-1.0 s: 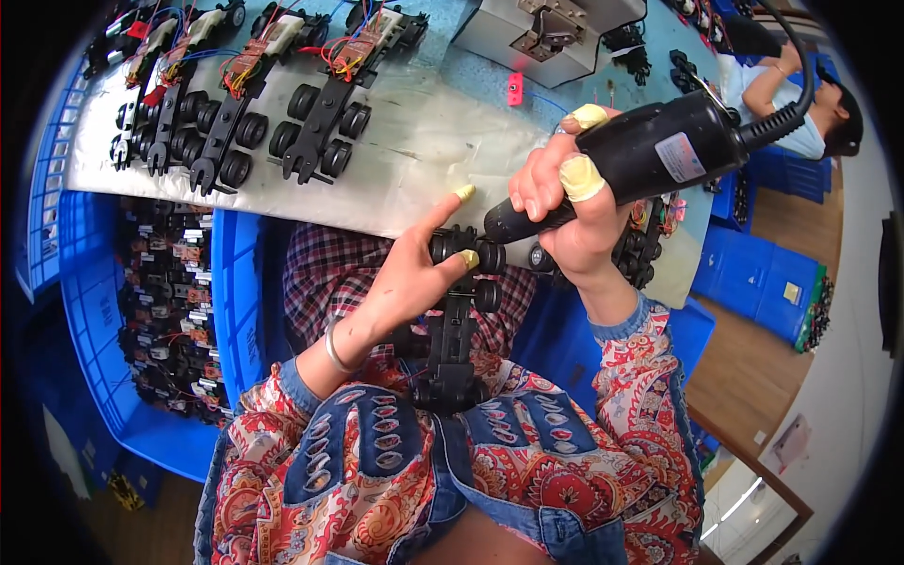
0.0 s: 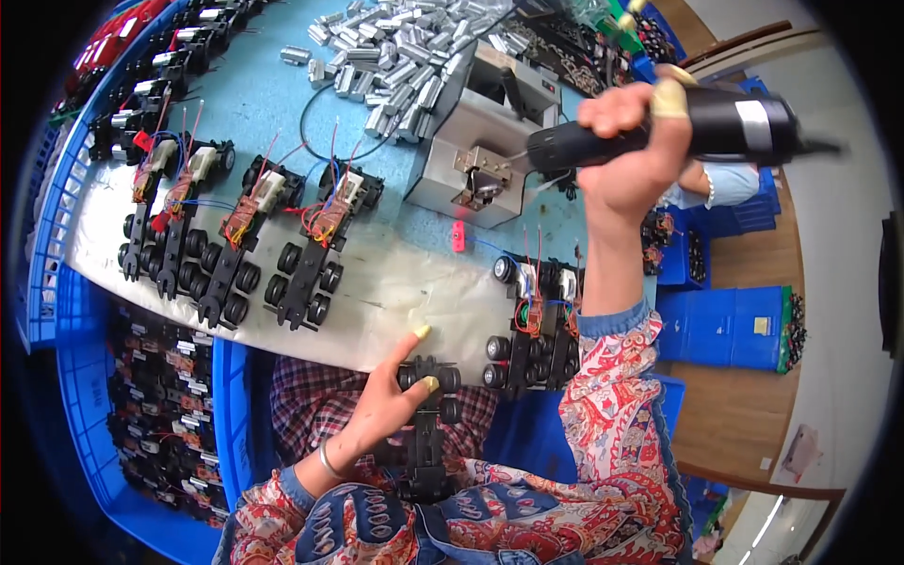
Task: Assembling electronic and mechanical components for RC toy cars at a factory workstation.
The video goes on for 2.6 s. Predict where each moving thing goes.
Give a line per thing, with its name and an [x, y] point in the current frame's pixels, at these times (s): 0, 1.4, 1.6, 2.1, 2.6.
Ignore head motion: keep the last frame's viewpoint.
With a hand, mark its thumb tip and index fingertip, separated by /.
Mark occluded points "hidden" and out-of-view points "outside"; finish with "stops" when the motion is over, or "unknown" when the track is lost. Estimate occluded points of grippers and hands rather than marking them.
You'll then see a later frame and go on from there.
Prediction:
black electric screwdriver: [671, 130] [538, 317] [540, 326] [621, 143] [565, 227]
right hand: [661, 91]/[659, 76] [474, 330]/[485, 292] [460, 346]/[480, 309] [597, 111]/[605, 97] [565, 199]/[548, 183]

